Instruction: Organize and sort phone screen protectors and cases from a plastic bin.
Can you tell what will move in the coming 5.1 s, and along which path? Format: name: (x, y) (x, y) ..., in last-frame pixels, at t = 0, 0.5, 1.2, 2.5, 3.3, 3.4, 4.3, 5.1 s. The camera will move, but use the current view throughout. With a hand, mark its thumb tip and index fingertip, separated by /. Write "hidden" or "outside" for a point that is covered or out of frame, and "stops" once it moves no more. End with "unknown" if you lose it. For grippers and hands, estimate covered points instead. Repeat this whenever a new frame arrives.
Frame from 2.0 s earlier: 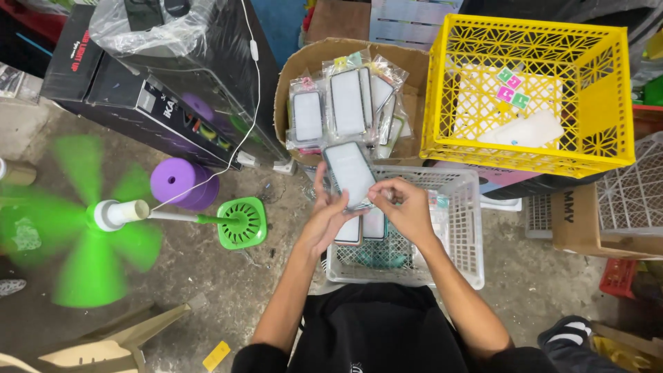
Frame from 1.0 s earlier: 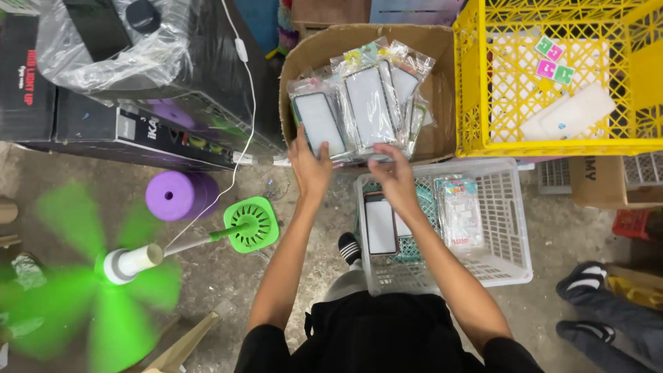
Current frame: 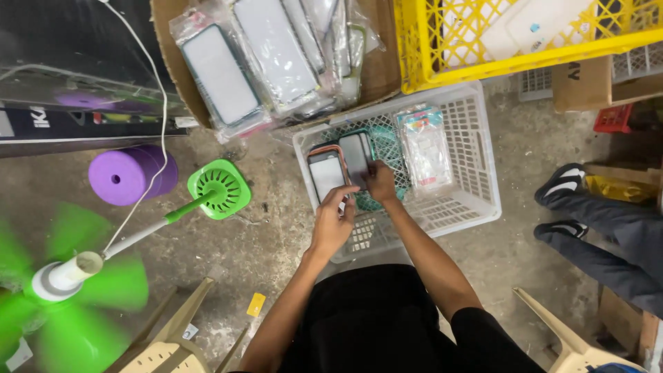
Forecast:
black phone case with white insert: (356, 159) (418, 165) (510, 159) (430, 177) (444, 207) (442, 215) (399, 188) (395, 179)
clear plastic sleeve with red mark: (425, 150) (425, 150) (414, 149) (292, 124) (272, 113) (282, 104) (330, 136) (372, 162)
left hand: (351, 201)/(355, 187) (409, 184)/(399, 172) (428, 179)/(411, 173) (345, 183)/(314, 148) (361, 166)/(340, 125) (367, 166)/(350, 132) (371, 178)/(357, 152) (400, 200)/(387, 167)
right hand: (362, 174)/(369, 168) (417, 185)/(425, 168) (502, 177)/(512, 164) (433, 207)/(440, 154) (443, 239)/(469, 155) (441, 245)/(462, 166) (452, 237)/(472, 154) (456, 241)/(461, 215)

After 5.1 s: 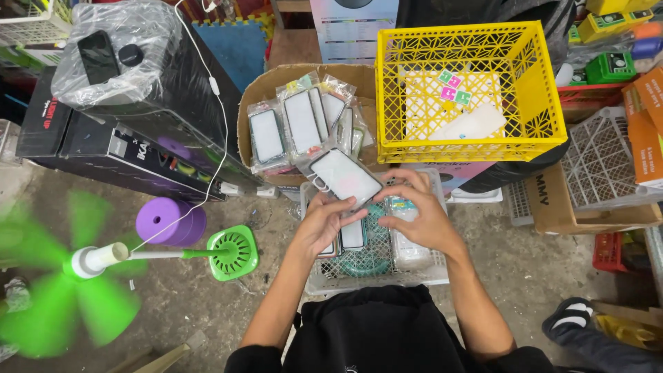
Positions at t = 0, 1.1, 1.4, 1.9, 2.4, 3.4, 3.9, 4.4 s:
black phone case with white insert: (345, 179) (293, 183) (256, 147) (272, 122) stops
clear plastic sleeve with red mark: (336, 173) (290, 179) (253, 144) (270, 120) stops
black phone case with pink-tinted insert: (351, 234) (351, 234) (351, 234) (351, 234) (350, 215) (393, 225) (457, 205) (453, 205)
clear plastic sleeve with white label: (410, 243) (410, 243) (410, 243) (410, 243) (410, 243) (410, 243) (420, 193) (429, 183)
left hand: (350, 200)/(348, 184) (303, 204)/(280, 189) (264, 165)/(242, 148) (264, 156)/(250, 142) (329, 230)/(332, 219) (385, 238)/(382, 233) (403, 246)/(393, 241) (406, 238)/(398, 235)
right hand: (379, 224)/(379, 200) (322, 199)/(326, 182) (319, 187)/(322, 174) (373, 217)/(369, 205) (357, 239)/(363, 226) (393, 240)/(399, 230) (457, 225)/(465, 216) (453, 224)/(461, 215)

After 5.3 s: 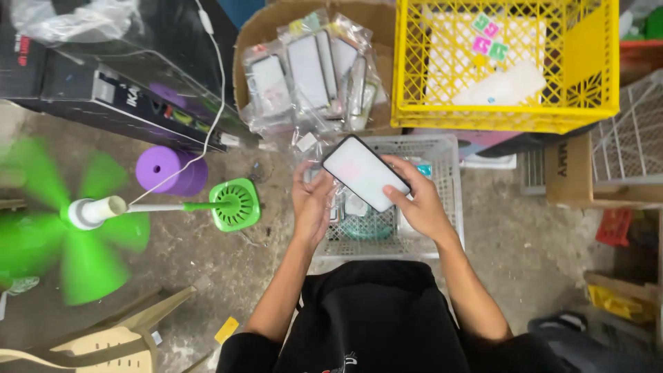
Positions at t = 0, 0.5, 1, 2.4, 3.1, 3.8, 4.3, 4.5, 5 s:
black phone case with pink-tinted insert: (366, 173) (367, 175) (364, 165) (349, 158) (314, 164) (276, 95) (288, 87) (281, 82) (278, 83)
clear plastic sleeve with white label: (304, 130) (278, 109) (290, 104) (344, 153) (311, 160) (273, 90) (286, 84) (278, 79) (275, 82)
green-edged phone case: (355, 204) (355, 204) (355, 204) (355, 204) (355, 204) (355, 204) (355, 204) (355, 204) (360, 189)
left hand: (328, 177)/(312, 162) (305, 148)/(307, 126) (336, 153)/(321, 121) (352, 183)/(353, 161) (319, 176)/(314, 163) (279, 110)/(248, 89) (294, 103)/(254, 76) (284, 105)/(246, 80) (317, 193)/(321, 180)
right hand: (383, 190)/(385, 159) (378, 196)/(389, 161) (383, 185)/(398, 155) (372, 204)/(375, 186) (338, 192)/(344, 164) (301, 145)/(307, 125) (361, 168)/(364, 147) (374, 169)/(377, 155) (362, 208)/(369, 198)

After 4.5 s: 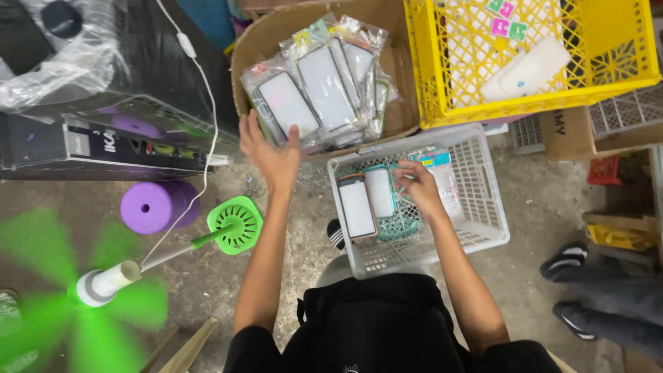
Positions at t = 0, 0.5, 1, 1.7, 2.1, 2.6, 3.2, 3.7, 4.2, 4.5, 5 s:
green-edged phone case: (379, 192) (373, 192) (375, 196) (495, 194) (530, 190) (517, 196) (476, 192) (504, 184) (510, 180) (492, 177) (487, 178)
clear sleeve with blue header: (439, 184) (439, 184) (439, 184) (439, 184) (438, 181) (439, 184) (429, 183) (426, 172) (415, 159) (397, 152) (358, 150)
left hand: (301, 133)/(253, 113) (353, 222)/(357, 208) (377, 229)/(380, 214) (430, 211)/(424, 201) (439, 208)/(427, 198) (444, 202)/(433, 200) (441, 214)/(432, 211) (444, 224)/(437, 202) (447, 216)/(435, 188) (443, 210)/(417, 178) (423, 191)/(406, 165)
right hand: (400, 179)/(399, 162) (379, 211)/(383, 198) (385, 210)/(391, 211) (491, 207)/(500, 194) (526, 201)/(534, 189) (515, 208)/(520, 194) (475, 213)/(482, 187) (489, 210)/(510, 168) (496, 208)/(515, 161) (482, 208)/(507, 158) (490, 199)/(521, 140)

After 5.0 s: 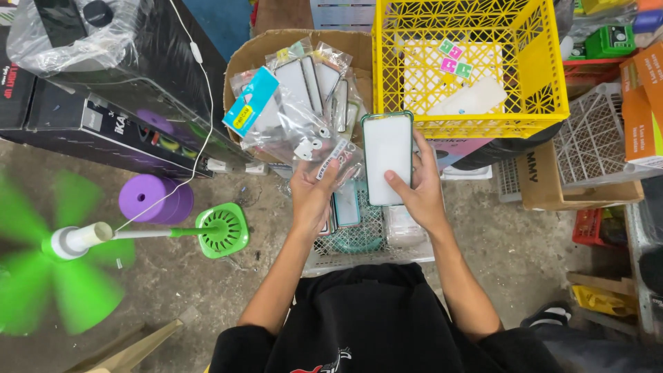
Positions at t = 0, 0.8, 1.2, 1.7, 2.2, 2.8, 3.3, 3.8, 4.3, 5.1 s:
green-edged phone case: (388, 160) (376, 172) (372, 177) (367, 179) (366, 184) (366, 189) (346, 172) (349, 154) (345, 157) (317, 176)
clear sleeve with blue header: (291, 128) (264, 129) (269, 122) (277, 109) (286, 105) (288, 104) (289, 124) (338, 137) (338, 146) (313, 170)
left hand: (335, 162)/(328, 144) (306, 140)/(310, 128) (314, 142)/(313, 126) (325, 142)/(322, 122) (329, 144)/(329, 128) (352, 160)/(337, 130) (323, 145)/(307, 128) (362, 175)/(348, 153) (349, 173)/(351, 163) (300, 186)/(327, 173)
right hand: (386, 173)/(413, 130) (376, 184)/(395, 138) (374, 189)/(385, 141) (370, 193)/(380, 143) (372, 195)/(375, 148) (370, 197)/(379, 155) (375, 218)/(372, 165) (361, 202)/(376, 150) (363, 201)/(370, 160) (342, 189)/(343, 181)

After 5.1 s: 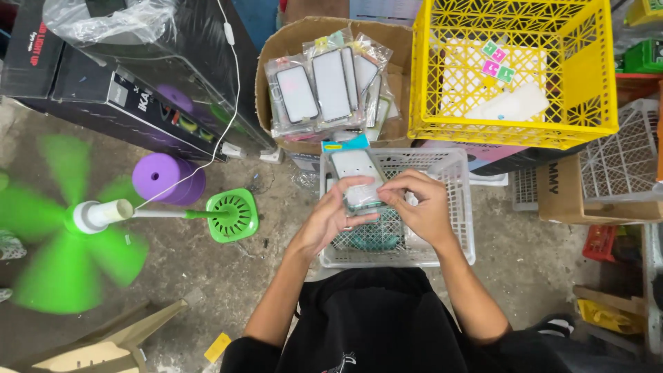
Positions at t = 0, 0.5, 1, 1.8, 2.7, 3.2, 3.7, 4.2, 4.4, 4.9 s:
green-edged phone case: (357, 180) (322, 129) (281, 86) (288, 81) stops
clear sleeve with blue header: (355, 174) (322, 119) (279, 77) (284, 76) stops
turquoise phone case: (363, 209) (363, 209) (363, 209) (361, 196) (359, 200) (370, 192) (378, 207) (467, 197) (479, 199) (480, 200)
left hand: (342, 191)/(367, 177) (321, 165)/(305, 135) (294, 118)/(280, 94) (314, 204)/(319, 196) (355, 224)/(360, 218) (355, 228)/(359, 221) (374, 216)/(371, 210) (402, 217)/(393, 209) (410, 221)/(395, 208) (410, 218)/(399, 210)
right hand: (381, 195)/(383, 188) (338, 164)/(344, 142) (375, 191)/(373, 180) (365, 216)/(374, 209) (370, 214)/(371, 197) (377, 208)/(381, 193) (392, 228)/(390, 211) (466, 213)/(482, 195) (479, 215)/(494, 198) (481, 215)/(494, 197)

